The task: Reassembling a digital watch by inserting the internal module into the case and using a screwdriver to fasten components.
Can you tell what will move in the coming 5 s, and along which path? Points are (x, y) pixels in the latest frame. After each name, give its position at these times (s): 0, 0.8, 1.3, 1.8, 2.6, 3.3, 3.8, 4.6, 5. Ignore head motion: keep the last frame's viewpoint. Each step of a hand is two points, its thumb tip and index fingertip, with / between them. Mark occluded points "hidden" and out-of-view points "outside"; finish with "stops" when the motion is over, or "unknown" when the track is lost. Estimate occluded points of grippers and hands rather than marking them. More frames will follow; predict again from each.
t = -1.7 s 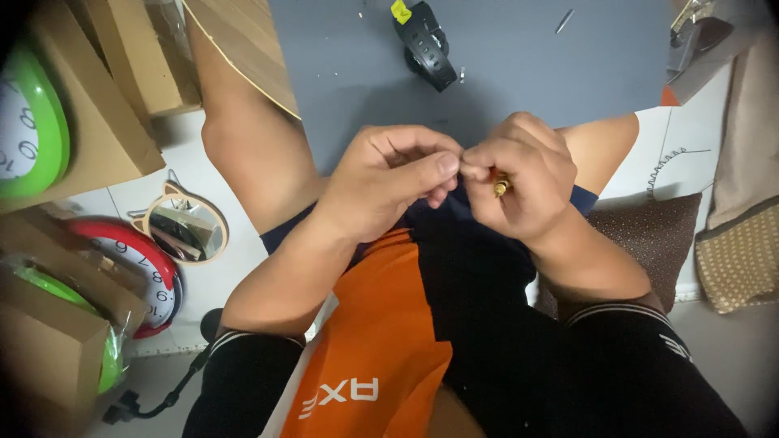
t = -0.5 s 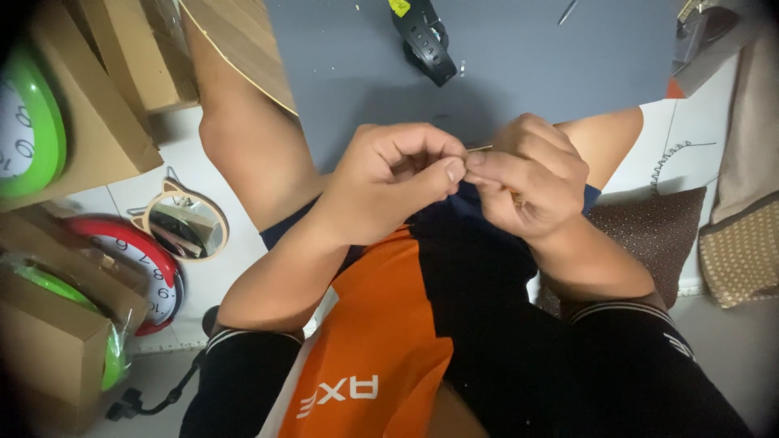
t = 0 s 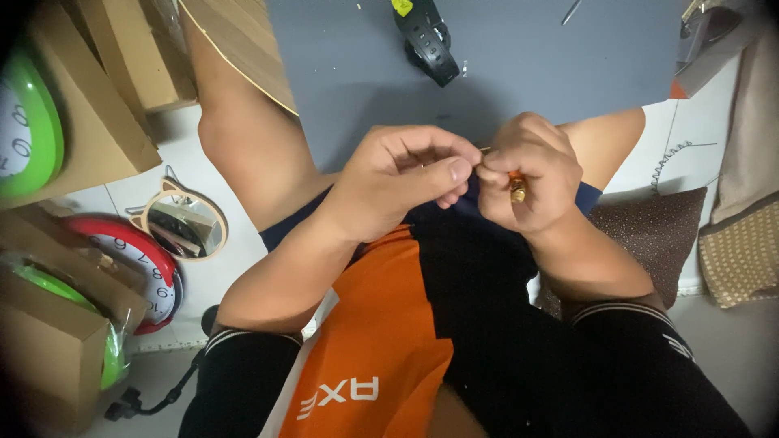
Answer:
orange and black screwdriver: (516, 185) (523, 187) (499, 169) (498, 184) (490, 184) (509, 191) (507, 181) (504, 187) (500, 189)
tiny metal watch pin: hidden hidden (412, 144) (416, 145) (450, 164) (448, 168) (438, 166) (440, 174) (439, 175)
left hand: (463, 165)/(476, 157) (468, 169)/(472, 168) (444, 145)/(450, 159) (443, 153)/(451, 163) (443, 160)/(452, 171) (439, 170)/(441, 164) (433, 166)/(434, 157) (434, 171)/(433, 167) (431, 174)/(430, 170)
right hand: (483, 160)/(481, 159) (474, 163)/(473, 158) (487, 169)/(490, 150) (474, 183)/(481, 160) (481, 186)/(476, 160) (503, 200)/(528, 169) (497, 196)/(517, 147) (492, 196)/(494, 170) (482, 202)/(487, 168)

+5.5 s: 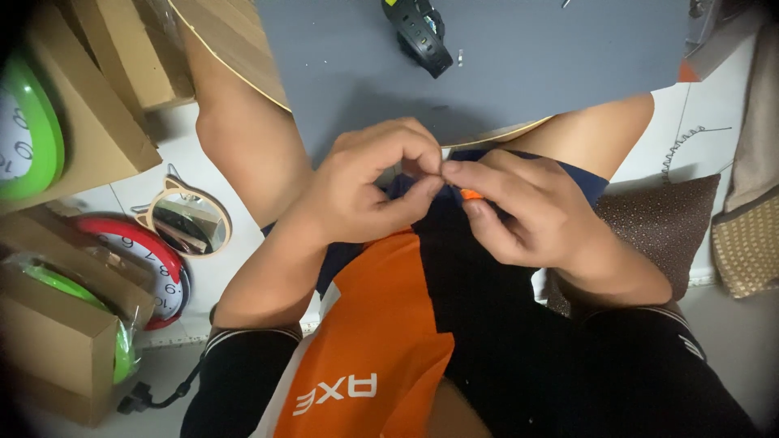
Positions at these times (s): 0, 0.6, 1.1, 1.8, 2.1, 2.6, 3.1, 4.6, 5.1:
orange and black screwdriver: (475, 196) (484, 184) (488, 177) (500, 165) (531, 97) (557, 57) (561, 58) (539, 43) (501, 32)
left hand: (433, 183)/(430, 174) (452, 166)/(457, 164) (458, 163)/(463, 156) (393, 114)/(414, 114) (386, 76)/(396, 74) (398, 72)/(402, 51) (414, 58)/(396, 54) (466, 73)/outside (471, 74)/outside
right hand: (469, 193)/(450, 163) (479, 189)/(456, 148) (480, 186)/(467, 138) (490, 168)/(493, 119) (520, 102)/(532, 52) (547, 63)/(548, 30) (549, 64)/(546, 29) (521, 51)/(538, 22) (520, 41)/(509, 13)

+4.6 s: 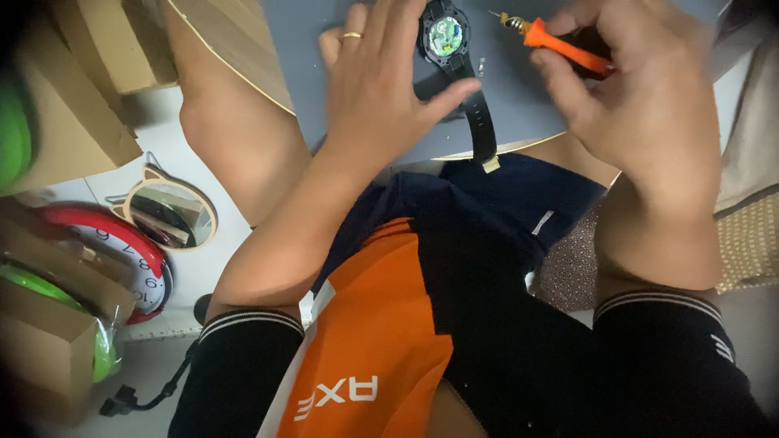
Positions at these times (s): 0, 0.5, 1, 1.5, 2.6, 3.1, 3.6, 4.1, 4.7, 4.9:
orange and black screwdriver: (560, 46) (522, 34) (494, 19) (554, 14) hidden hidden hidden (578, 124) (554, 147) (550, 154)
black digital watch: (447, 39) (449, 39) (450, 39) (449, 40) (449, 40) (454, 44) (452, 54) (451, 43) stops
left hand: (479, 74)/outside (484, 75)/outside (488, 78)/outside (488, 75)/outside (485, 74)/outside (496, 79)/outside (444, 70)/(437, 19) (473, 187)/(483, 168) (468, 185)/(474, 176) (463, 183)/(467, 181)
right hand: (541, 54)/(561, 25) (540, 44)/(532, 15) (530, 22)/(517, 7) (560, 26)/outside outside unknown

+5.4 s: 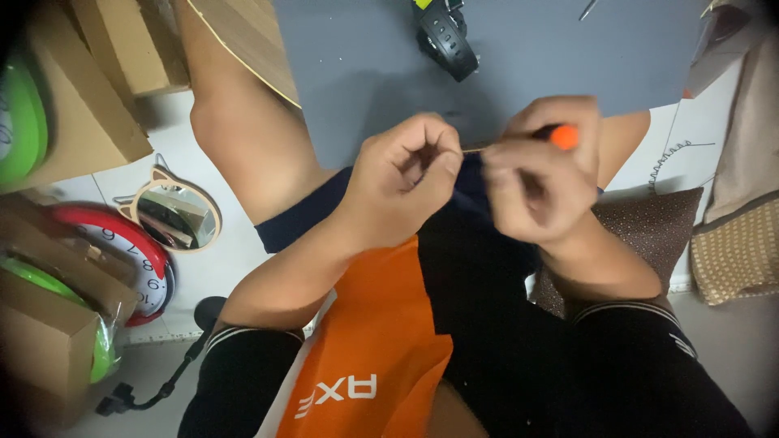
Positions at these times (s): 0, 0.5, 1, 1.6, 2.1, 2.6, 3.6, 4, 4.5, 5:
orange and black screwdriver: (555, 135) (614, 150) (593, 161) (580, 155) (573, 153) (569, 152) (549, 182) (547, 183) stops
tiny metal watch pin: (458, 162) (448, 159) (438, 156) (438, 157) (433, 150) (441, 151) (456, 160) (457, 168) stops
left hand: (453, 166)/(454, 168) (450, 150)/(454, 161) (458, 163)/(462, 168) (461, 164)/(464, 167) (459, 159)/(461, 157) (460, 159)/(460, 153) (449, 154)/(448, 151) (449, 161)/(448, 159) stops
right hand: (487, 157)/(495, 150) (646, 171)/(727, 122) (621, 192)/(705, 136) (607, 181)/(677, 132) (586, 176)/(656, 135) (571, 185)/(641, 130) (543, 191)/(581, 164) (540, 193)/(571, 161) (545, 188)/(562, 168) (546, 183)/(556, 166)

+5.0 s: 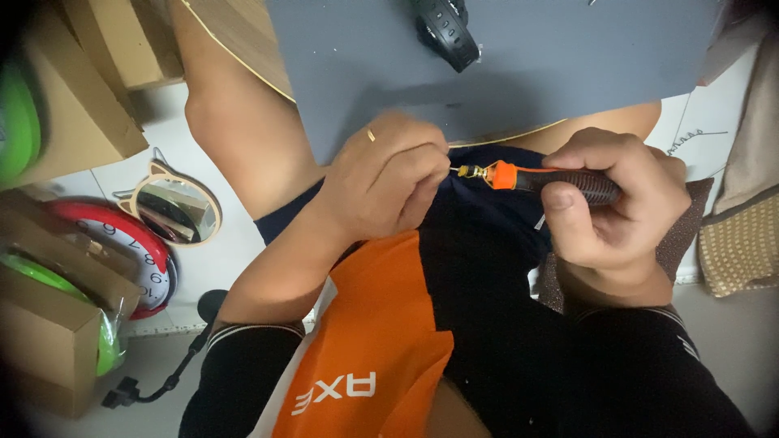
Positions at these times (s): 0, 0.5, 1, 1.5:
orange and black screwdriver: (543, 181) (536, 170) (514, 140) (493, 155)
left hand: (445, 159)/(444, 158) (442, 148)/(440, 153) (428, 135)/(429, 127) (425, 131)/(421, 123)
right hand: (547, 182)/(559, 164) (536, 165)/(546, 163) (521, 140)/(520, 134) (481, 168)/(470, 137)

